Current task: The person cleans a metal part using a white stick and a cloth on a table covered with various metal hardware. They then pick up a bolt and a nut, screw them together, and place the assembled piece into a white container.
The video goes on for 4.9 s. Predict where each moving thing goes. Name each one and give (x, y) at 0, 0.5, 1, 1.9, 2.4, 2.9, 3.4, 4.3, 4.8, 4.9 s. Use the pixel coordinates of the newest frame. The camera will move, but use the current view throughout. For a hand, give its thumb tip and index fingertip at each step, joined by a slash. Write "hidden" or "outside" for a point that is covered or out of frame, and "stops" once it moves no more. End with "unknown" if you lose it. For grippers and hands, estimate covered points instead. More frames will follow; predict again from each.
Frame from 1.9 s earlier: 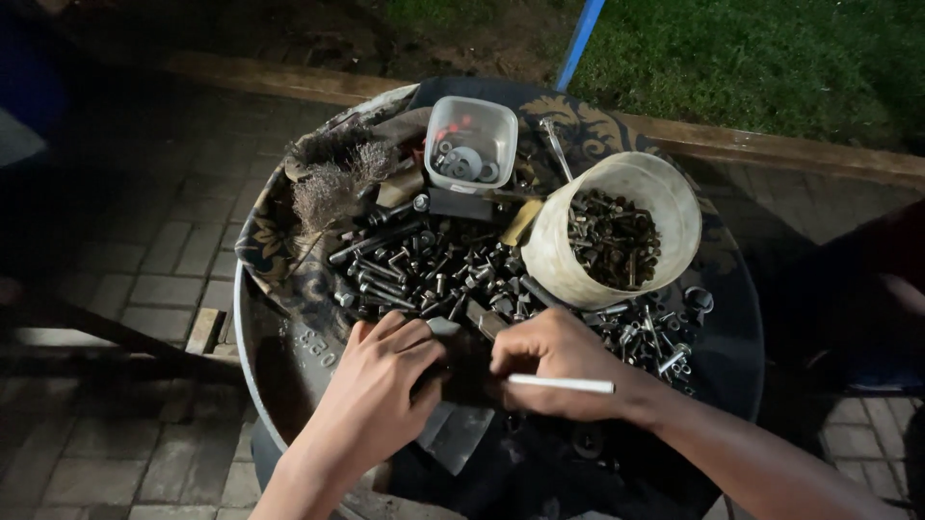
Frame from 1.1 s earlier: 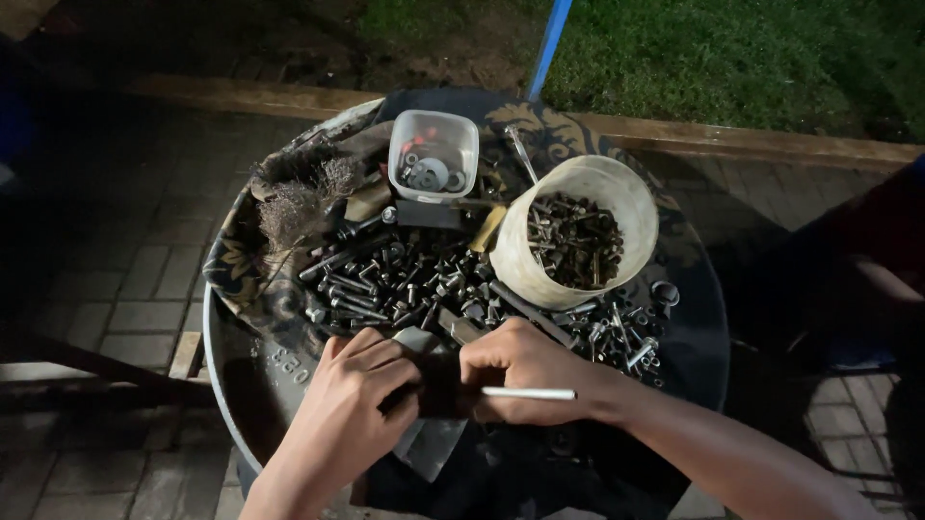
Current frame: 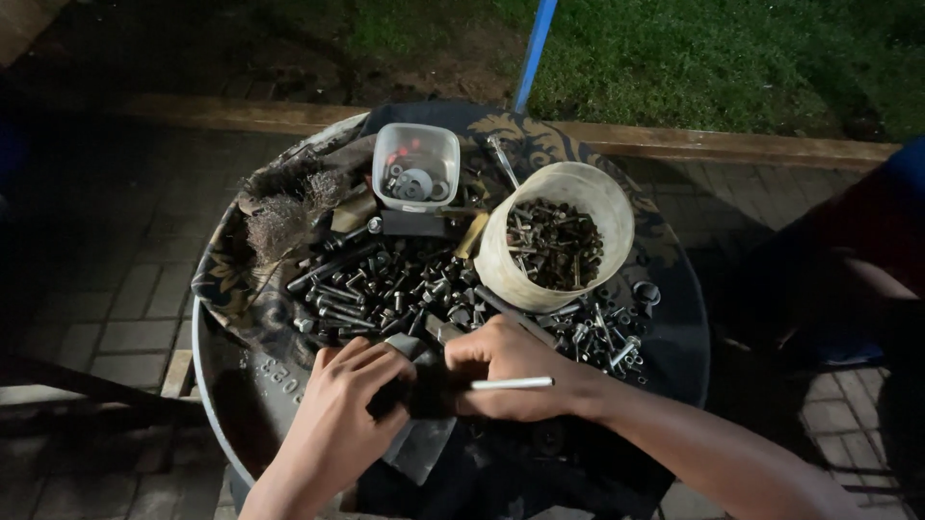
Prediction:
left hand: (401, 408)/(407, 391) (404, 405)/(401, 375) (403, 402)/(401, 379) (410, 388)/(405, 377) (410, 384)/(410, 370) (409, 386)/(400, 380) stops
right hand: (436, 399)/(476, 395) (454, 392)/(471, 384) (454, 381)/(458, 380) (464, 380)/(477, 376) (465, 391)/(484, 387) (454, 388)/(472, 388) (445, 374)/(466, 377) (451, 378)/(469, 378) (459, 384)/(475, 383) (450, 378)/(461, 378)

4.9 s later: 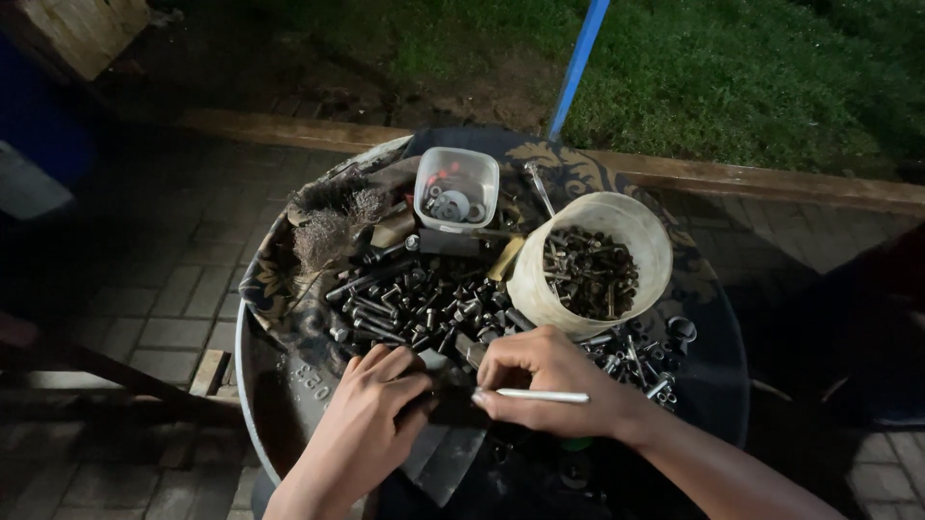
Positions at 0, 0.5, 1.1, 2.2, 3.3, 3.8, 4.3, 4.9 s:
left hand: (433, 404)/(423, 403) (431, 406)/(423, 402) (432, 408)/(426, 400) (431, 413)/(437, 386) (427, 414)/(435, 399) (431, 406)/(430, 402) (431, 407)/(434, 399) (435, 405)/(435, 396)
right hand: (476, 399)/(487, 400) (482, 403)/(496, 408) (480, 404)/(496, 409) (495, 411)/(520, 405) (485, 392)/(491, 395) (491, 414)/(506, 408) (486, 401)/(500, 406) (480, 399)/(501, 405)

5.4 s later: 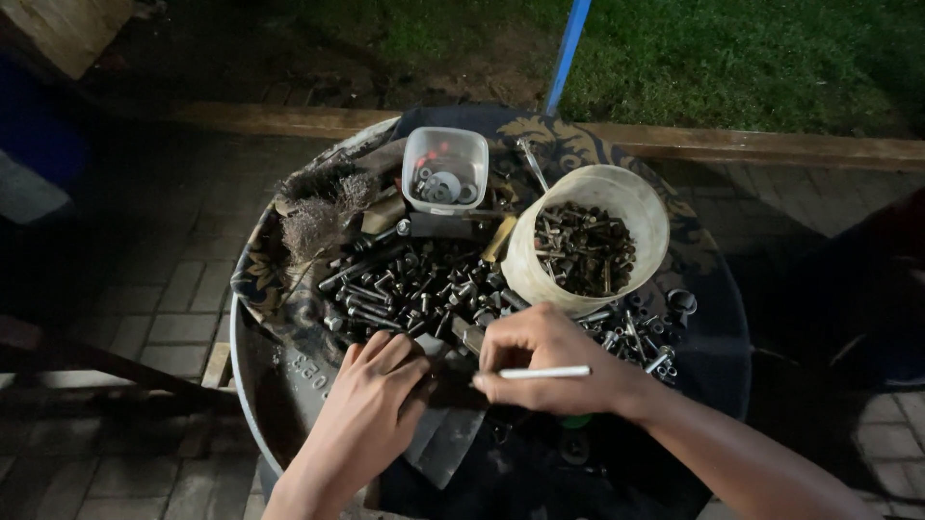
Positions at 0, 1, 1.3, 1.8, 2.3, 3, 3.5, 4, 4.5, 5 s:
white metal stick tool: (539, 373) (536, 371) (537, 372) (538, 380) (530, 378) (539, 394) (530, 401) (533, 391) (527, 399) (531, 402)
left hand: (433, 386)/(424, 384) (435, 384)/(432, 381) (434, 383)/(426, 389) (435, 382)/(425, 389) (437, 387)/(420, 390) (432, 390)/(407, 399) (420, 403)/(419, 386) (431, 393)/(410, 397) stops
right hand: (475, 383)/(491, 386) (471, 376)/(491, 378) (471, 378)/(487, 379) (487, 389)/(504, 391) (471, 382)/(480, 378) (480, 393)/(490, 391) (470, 394)/(482, 391) (477, 397)/(479, 390) (478, 395)/(481, 392) (479, 410)/(492, 400)

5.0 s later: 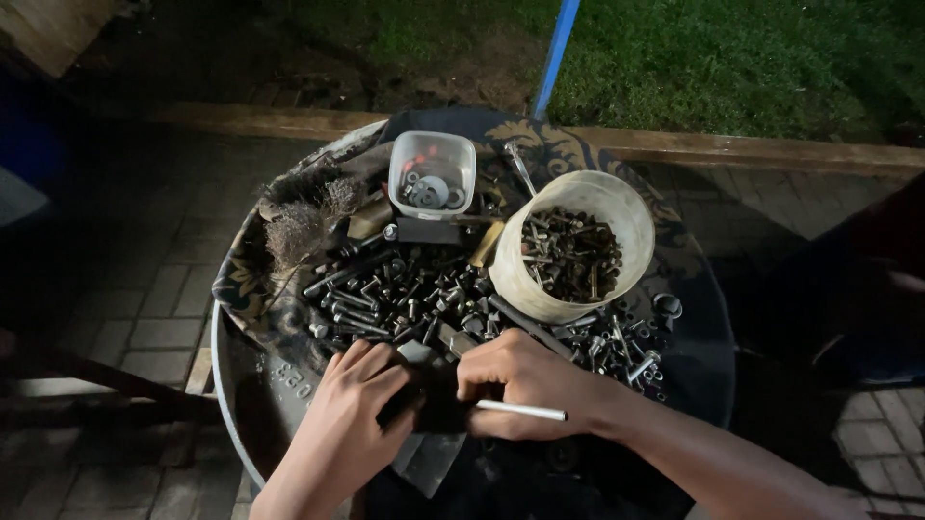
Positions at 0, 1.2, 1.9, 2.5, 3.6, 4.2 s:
white metal stick tool: (517, 409) (517, 417) (525, 412) (514, 385) (517, 385) (466, 376)
small dark metal part: (437, 404) (438, 402) (440, 402) (434, 397) (439, 384) (431, 403)
left hand: (416, 402)/(393, 404) (415, 404)/(409, 387) (416, 412)/(413, 386) (412, 408)/(412, 396) (414, 417)/(425, 376) (428, 416)/(421, 404)
right hand: (464, 418)/(478, 408) (467, 400)/(462, 392) (462, 392)/(472, 398) (456, 382)/(469, 389) (459, 409)/(488, 394) (471, 364)/(449, 352)

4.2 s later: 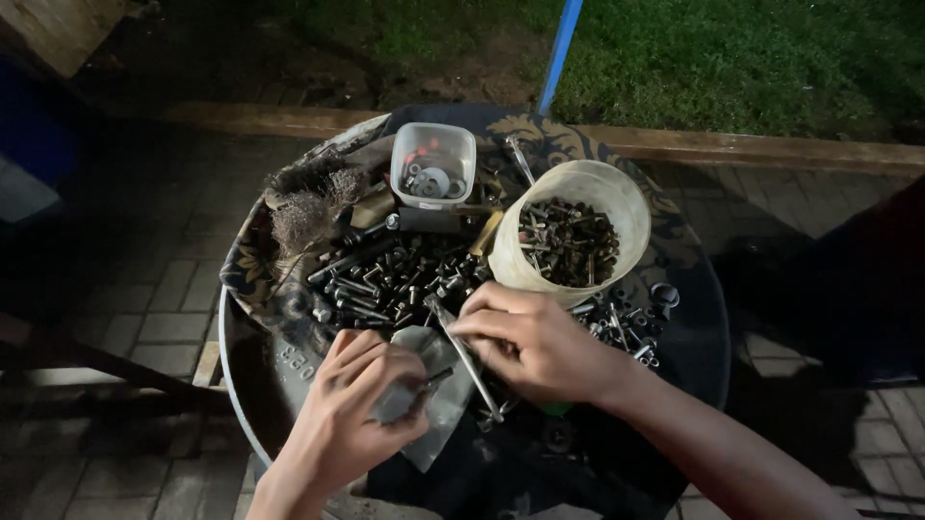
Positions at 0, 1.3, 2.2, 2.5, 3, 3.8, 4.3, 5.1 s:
white metal stick tool: (465, 357) (445, 308) stops
left hand: (428, 392)/(421, 380) (383, 398)/(403, 346) (380, 405)/(400, 355) (366, 404)/(406, 344) (374, 400)/(405, 344) (371, 409)/(405, 347) (372, 418)/(405, 355) (378, 413)/(406, 353)
right hand: (470, 344)/(448, 332) (470, 373)/(460, 382) (467, 385)/(450, 382) (456, 391)/(449, 391) (426, 398)/(444, 403) (446, 391)/(448, 394) (453, 387)/(450, 395) (456, 385)/(454, 388)

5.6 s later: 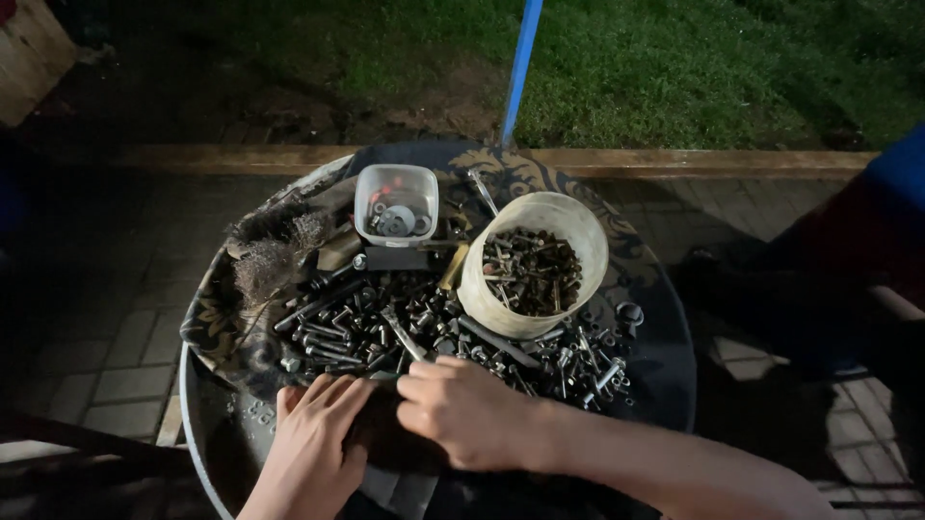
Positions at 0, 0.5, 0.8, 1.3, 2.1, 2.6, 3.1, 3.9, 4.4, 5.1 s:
gray sandpaper sheet: (393, 459) (393, 459) (393, 459) (393, 459) (393, 459) (393, 459) (393, 459) (401, 437) stops
left hand: (356, 454)/(376, 404) (348, 464)/(379, 385) (348, 463)/(379, 383) (348, 469)/(381, 384) (347, 463)/(379, 386) (350, 460)/(375, 387) (358, 445)/(374, 394) (391, 435)/(386, 400) (391, 440)/(394, 408) (387, 436)/(397, 410)
right hand: (439, 417)/(431, 424) (441, 436)/(429, 436) (438, 427)/(426, 432) (438, 442)/(430, 445) (445, 443)/(428, 439) (444, 428)/(428, 433) (445, 412)/(432, 419) (396, 413)/(399, 408) (403, 430)/(401, 417) (398, 430)/(422, 433)

